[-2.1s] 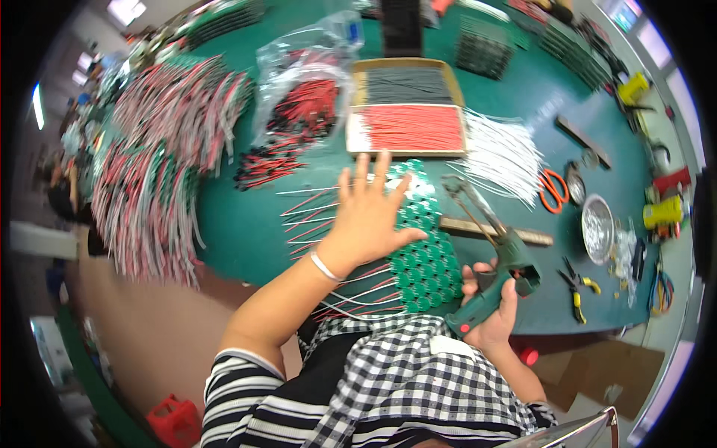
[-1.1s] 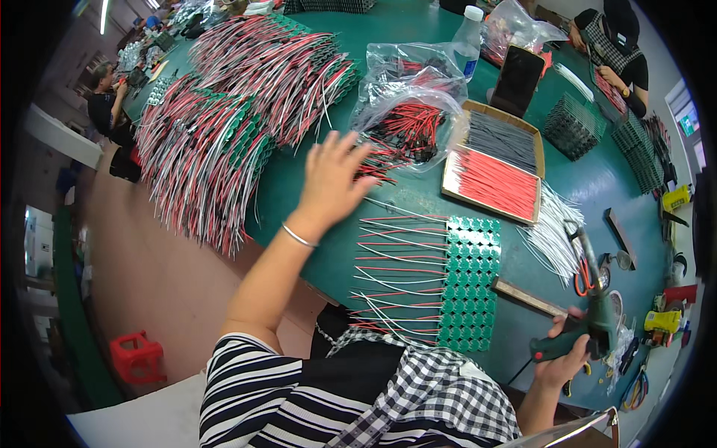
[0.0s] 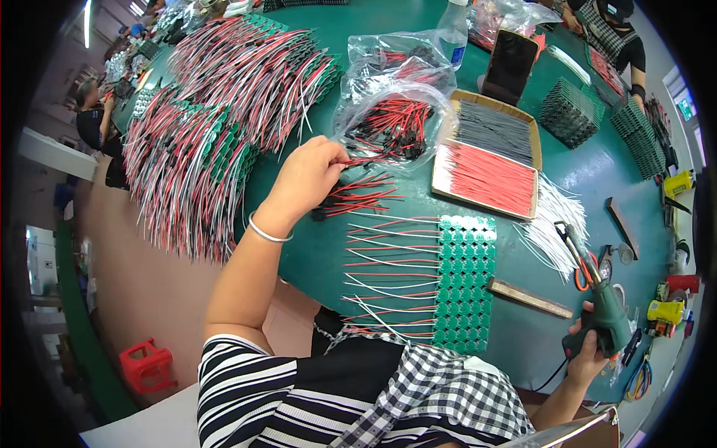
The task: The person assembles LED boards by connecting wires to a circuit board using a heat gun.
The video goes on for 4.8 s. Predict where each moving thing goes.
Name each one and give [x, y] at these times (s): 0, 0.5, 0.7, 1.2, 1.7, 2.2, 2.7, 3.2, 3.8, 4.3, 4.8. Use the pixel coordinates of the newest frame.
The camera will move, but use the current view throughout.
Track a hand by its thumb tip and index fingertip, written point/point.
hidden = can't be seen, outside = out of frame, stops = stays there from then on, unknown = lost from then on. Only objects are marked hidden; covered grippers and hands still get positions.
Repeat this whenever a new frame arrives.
green soldering gun: [606, 307] [585, 311] [576, 310] [575, 301] [591, 301] [607, 274] [535, 282] [523, 308] [510, 308] [529, 293] [524, 292]
red and black connector wire: hidden hidden hidden hidden [362, 156] [438, 212] hidden hidden hidden hidden hidden
left hand: [340, 165]/[343, 159] [344, 163]/[345, 158] [352, 174]/[352, 165] [347, 174]/[349, 155] [346, 170]/[350, 158] [422, 213]/[430, 206] [425, 232]/[436, 227] stops
right hand: [589, 330]/[601, 304] [568, 335]/[576, 309] [560, 335]/[569, 308] [561, 328]/[566, 300] [580, 323]/[582, 294] [603, 301]/[594, 268] [536, 307]/[518, 280] [500, 328]/[505, 306] [488, 331]/[492, 310] [516, 315]/[518, 289] [510, 314]/[510, 292]

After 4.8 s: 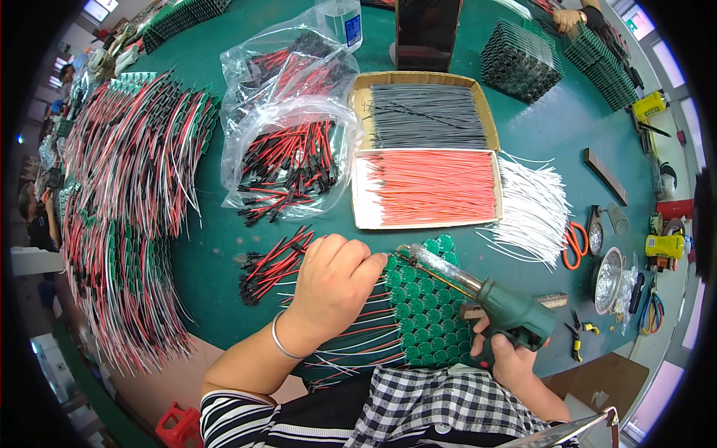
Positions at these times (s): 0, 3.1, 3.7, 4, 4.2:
green soldering gun: [505, 306] hidden [552, 243] [568, 233] [586, 238]
left hand: [371, 268]/[380, 259] [388, 255]/[390, 248] [388, 266]/[392, 255] stops
right hand: [492, 338]/[490, 305] [616, 371]/[625, 347] [546, 276]/[539, 254] [552, 271]/[562, 236] [578, 273]/[592, 241]

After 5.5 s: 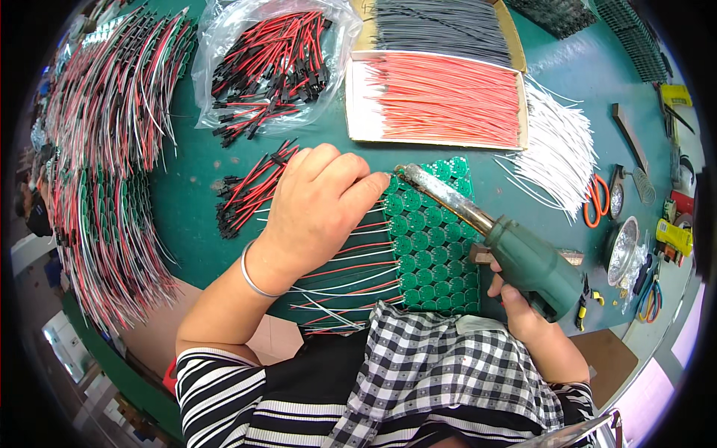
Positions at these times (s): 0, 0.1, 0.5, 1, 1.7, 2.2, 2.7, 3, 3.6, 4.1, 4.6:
green soldering gun: [520, 254] [520, 255] [519, 256] [520, 259] [516, 254] [511, 256] [516, 246] [531, 246] [522, 258] [519, 257] [615, 325]
right hand: [492, 289]/[492, 264] [492, 290]/[491, 264] [490, 290]/[489, 266] [494, 290]/[490, 263] [495, 288]/[492, 262] [488, 293]/[489, 264] [502, 281]/[500, 251] [505, 280]/[509, 246] [503, 293]/[503, 250] [498, 289]/[499, 253] [602, 323]/[610, 310]

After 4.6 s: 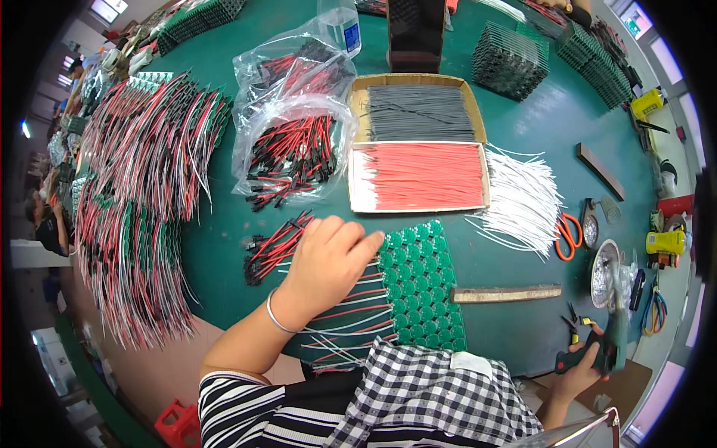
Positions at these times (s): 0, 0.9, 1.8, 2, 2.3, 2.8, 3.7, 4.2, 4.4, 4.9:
green soldering gun: [611, 342] [533, 312] [496, 317] [494, 317] [492, 319] [507, 315] [493, 315] [541, 297] [547, 296] [557, 294]
left hand: [364, 253]/[377, 238] [369, 276]/[381, 260] [376, 277]/[385, 266] [376, 278]/[385, 264] [376, 276]/[386, 263] [374, 275]/[383, 265] [370, 272]/[383, 261] [379, 270]/[386, 258] [331, 243]/[327, 238] [243, 192]/[238, 195]
right hand: [596, 343]/[603, 330] [510, 332]/[505, 312] [477, 333]/[474, 324] [476, 333]/[473, 323] [475, 334]/[473, 325] [484, 334]/[480, 319] [477, 331]/[474, 319] [517, 326]/[523, 288] [522, 326]/[530, 288] [534, 324]/[541, 289]

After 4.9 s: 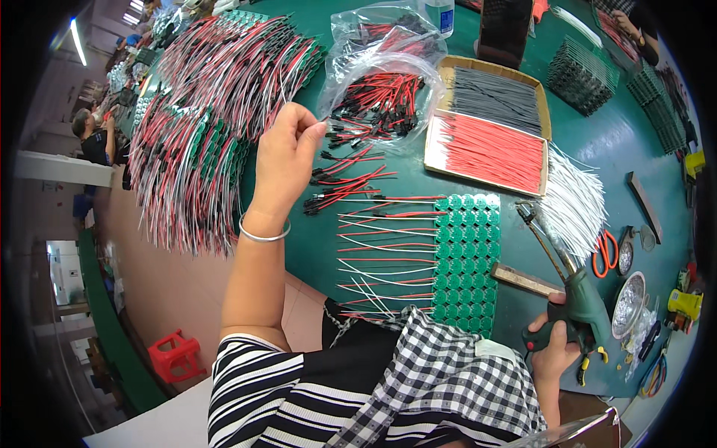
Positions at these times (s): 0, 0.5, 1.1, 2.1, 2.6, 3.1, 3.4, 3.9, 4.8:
green soldering gun: [584, 300] [581, 295] [581, 289] [549, 322] [531, 318] [523, 320] [542, 324] [529, 320] [548, 317]
red and black connector wire: [325, 121] [334, 147] [299, 155] hidden hidden hidden hidden hidden hidden
left hand: [322, 128]/[316, 130] [326, 155]/[325, 150] [283, 164]/[281, 157] [418, 241]/[432, 233] [421, 250]/[437, 239] [420, 251]/[435, 240] [419, 252]/[435, 240] [427, 241]/[435, 239] unknown
right hand: [558, 323]/[570, 292] [556, 316]/[567, 288] [557, 311]/[566, 283] [526, 336]/[529, 314] [508, 333]/[506, 327] [503, 329]/[503, 324] [506, 338]/[507, 329] [501, 337]/[508, 317] [518, 334]/[520, 314]

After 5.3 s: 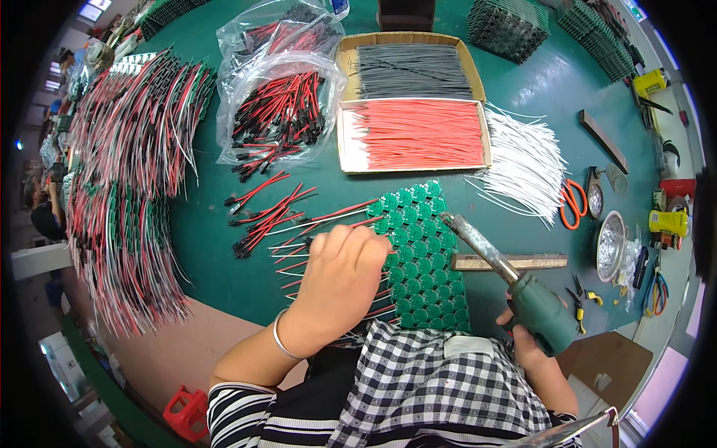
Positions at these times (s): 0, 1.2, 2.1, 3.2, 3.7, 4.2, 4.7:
green soldering gun: [537, 306] [494, 319] [501, 316] [555, 290] [559, 283] [555, 278] [553, 273]
left hand: [371, 261]/[381, 244] [378, 268]/[389, 262] [376, 260]/[378, 256] [384, 256]/[383, 253] [274, 175]/[266, 175] [277, 174]/[270, 173] [280, 176]/[265, 167]
right hand: [508, 323]/[506, 308] [482, 334]/[480, 326] [486, 330]/[484, 323] [527, 316]/[530, 279] [538, 308]/[546, 272] [535, 305]/[541, 269] [535, 302]/[539, 266]

